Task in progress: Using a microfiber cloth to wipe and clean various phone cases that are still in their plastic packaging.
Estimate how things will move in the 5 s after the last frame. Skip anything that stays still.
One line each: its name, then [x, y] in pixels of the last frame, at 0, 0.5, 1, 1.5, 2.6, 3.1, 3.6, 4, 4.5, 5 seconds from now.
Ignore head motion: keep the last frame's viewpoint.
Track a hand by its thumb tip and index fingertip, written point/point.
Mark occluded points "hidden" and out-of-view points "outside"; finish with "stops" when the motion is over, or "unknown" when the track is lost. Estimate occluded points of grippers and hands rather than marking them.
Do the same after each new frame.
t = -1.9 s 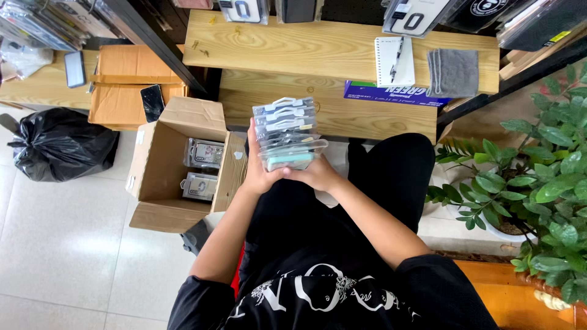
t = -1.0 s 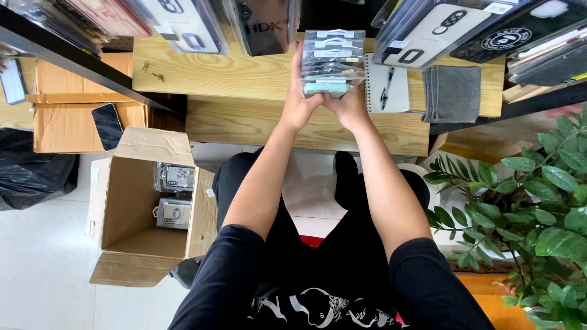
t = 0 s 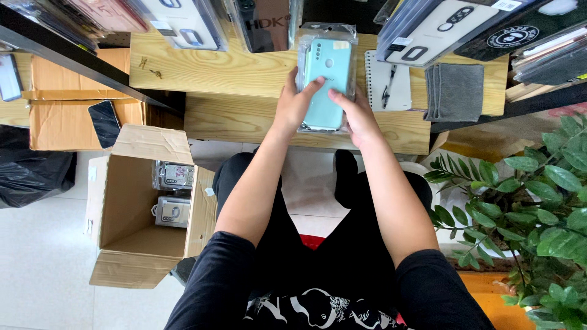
stack of packaged phone cases: [327, 77] [310, 78] [301, 80] [298, 77] [259, 72] stops
mint green phone case in plastic sleeve: [327, 82] [313, 78] [323, 74] [327, 73] [334, 80] [337, 94] [327, 107] [331, 109] [325, 105] [331, 83]
gray microfiber cloth: [454, 92] [454, 92] [454, 92] [454, 92] [454, 92] [454, 92] [454, 92] [454, 92] [455, 100] [374, 121]
left hand: [326, 78]/[299, 66] [312, 66]/[284, 64] [294, 70]/[278, 59] [291, 76]/[276, 57] [250, 71]/[231, 77] [291, 104]/[282, 96] [322, 101]/[327, 103] [326, 100]/[331, 102] [322, 98]/[322, 96] [329, 114]/[327, 107]
right hand: [325, 87]/[336, 80] [313, 89]/[321, 76] [331, 85]/[334, 87] [336, 85]/[336, 85] [349, 86]/[343, 91] [349, 98]/[348, 105] [372, 102]/[368, 108] [469, 105]/[452, 120] [470, 99]/[472, 106] [389, 119]/[394, 109]

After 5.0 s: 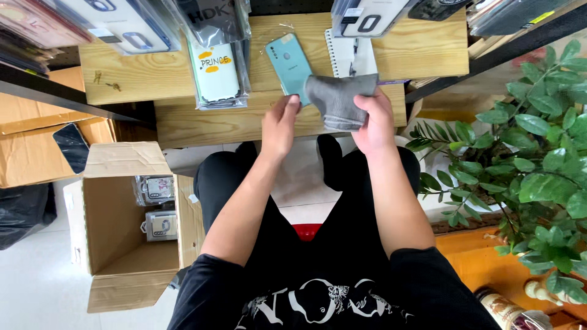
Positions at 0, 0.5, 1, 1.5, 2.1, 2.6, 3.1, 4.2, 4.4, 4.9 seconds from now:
mint green phone case in plastic sleeve: [292, 68] [289, 66] [289, 66] [289, 66] [289, 66] [289, 66] [289, 71] [309, 158] [316, 202] [309, 187]
gray microfiber cloth: [340, 99] [308, 101] [294, 101] [302, 115] [300, 118] [313, 120] [334, 104] [376, 160] [330, 207] [305, 255]
left hand: [295, 99]/[293, 93] [290, 90]/[289, 87] [283, 99]/[277, 81] [294, 114]/[290, 96] [286, 98]/[285, 92] [293, 101]/[298, 98] [286, 98]/[277, 95] [303, 187]/[297, 145] [318, 225]/[314, 176] [288, 249]/[297, 198]
right hand: [354, 94]/[357, 83] [331, 97]/[334, 98] [322, 117]/[321, 96] [317, 103]/[326, 101] [318, 104]/[328, 99] [334, 104]/[323, 92] [354, 80]/[339, 84] [389, 157]/[384, 144] [322, 223]/[320, 178] [288, 277]/[280, 246]

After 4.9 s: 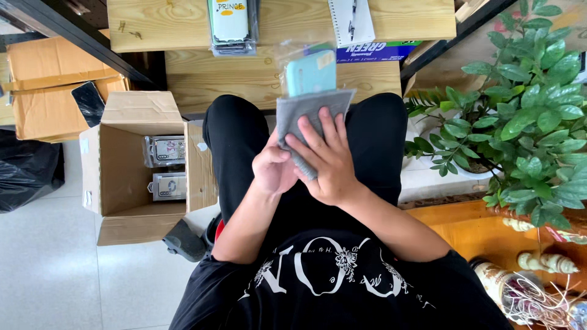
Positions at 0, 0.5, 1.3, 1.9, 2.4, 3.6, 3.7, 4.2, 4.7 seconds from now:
mint green phone case in plastic sleeve: [312, 99] [300, 100] [320, 128] [293, 104] [324, 136] [295, 127] [304, 134] [314, 161] [322, 153]
gray microfiber cloth: [310, 124] [307, 164] [361, 99] [335, 155] [339, 92] [369, 137] [381, 130] [336, 128] [374, 125]
left hand: [292, 161]/[301, 115] [281, 128]/[274, 91] [295, 146]/[297, 109] [274, 129]/[268, 92] [308, 150]/[309, 112] [286, 145]/[275, 93] [300, 160]/[288, 103] [319, 177]/[322, 161] [317, 165]/[321, 134]
right hand: [293, 167]/[287, 136] [310, 195]/[297, 172] [355, 130]/[350, 90] [339, 153]/[333, 142] [313, 155]/[310, 103] [387, 144]/[383, 135] [395, 145]/[393, 116] [328, 184]/[314, 135] [390, 114]/[377, 112]

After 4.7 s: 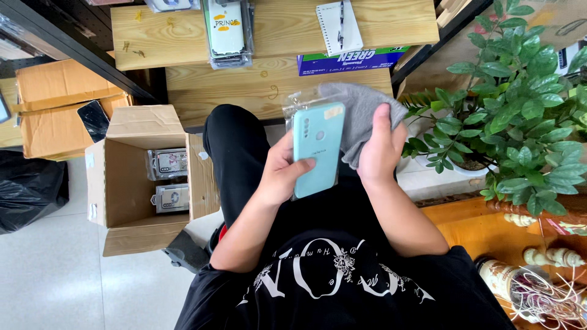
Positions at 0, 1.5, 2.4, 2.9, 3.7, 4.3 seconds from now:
mint green phone case in plastic sleeve: [317, 148] [307, 150] [304, 154] [292, 144] [268, 131] [275, 134]
gray microfiber cloth: [363, 119] [337, 132] [329, 110] [296, 155] [295, 191] [344, 129]
left hand: [314, 162]/[315, 131] [307, 161]/[307, 113] [303, 152]/[304, 113] [262, 142]/[281, 98] [240, 116]/[244, 85] [256, 128]/[254, 94]
right hand: [378, 107]/[366, 108] [359, 152]/[342, 119] [326, 147]/[319, 112] [279, 194]/[267, 164] [297, 219]/[278, 202] [368, 125]/[348, 111]

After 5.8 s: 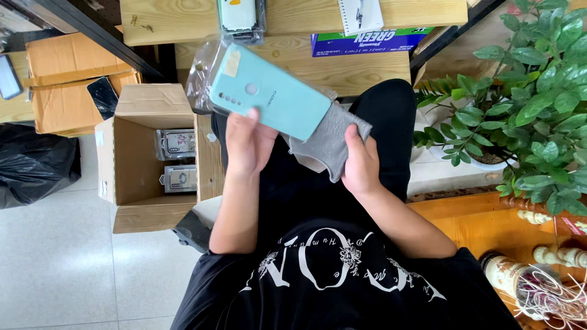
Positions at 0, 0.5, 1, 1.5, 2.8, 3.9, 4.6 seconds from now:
mint green phone case in plastic sleeve: [268, 93] [282, 108] [291, 123] [301, 123] [298, 143] [286, 115] [287, 107]
gray microfiber cloth: [330, 139] [347, 118] [355, 101] [375, 114] [329, 123] [345, 118] [336, 141]
left hand: [251, 108]/[251, 79] [300, 116]/[303, 98] [310, 135]/[314, 115] [311, 130]/[314, 106] [317, 136]/[322, 121] [301, 124]/[298, 103] [306, 120]/[303, 101]
right hand: [348, 118]/[329, 123] [352, 116]/[342, 100] [359, 118]/[368, 85] [379, 131]/[373, 102] [318, 172]/[300, 135] [353, 109]/[355, 85] [333, 114]/[329, 115]

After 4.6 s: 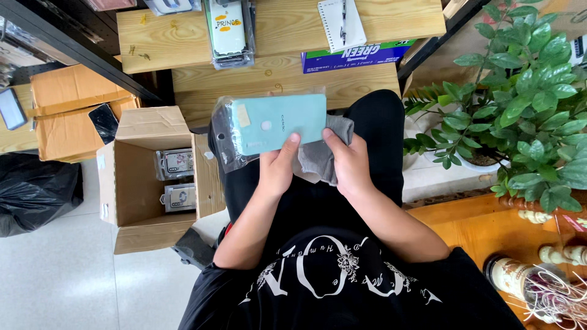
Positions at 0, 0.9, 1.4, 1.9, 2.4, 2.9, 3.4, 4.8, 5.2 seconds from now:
mint green phone case in plastic sleeve: [277, 122] [291, 159] [291, 137] [292, 163] [283, 142] [275, 134] [288, 145] [299, 158] [296, 170]
gray microfiber cloth: [326, 151] [299, 120] [281, 170] [295, 139] [285, 169] [280, 193] [292, 152] [307, 131] [305, 135]
left hand: [295, 134]/[292, 115] [279, 123]/[294, 99] [286, 118]/[308, 117] [293, 126]/[309, 119] [279, 116]/[286, 97] [248, 120]/[291, 113] [260, 151]/[279, 110] [293, 165]/[305, 140] [297, 163]/[311, 141]
right hand: [321, 126]/[317, 127] [303, 149]/[297, 120] [277, 204]/[266, 183] [306, 182]/[284, 147] [291, 199]/[274, 177] [292, 227]/[264, 209] [276, 202]/[261, 168] [304, 138]/[291, 112] [284, 160]/[271, 134]

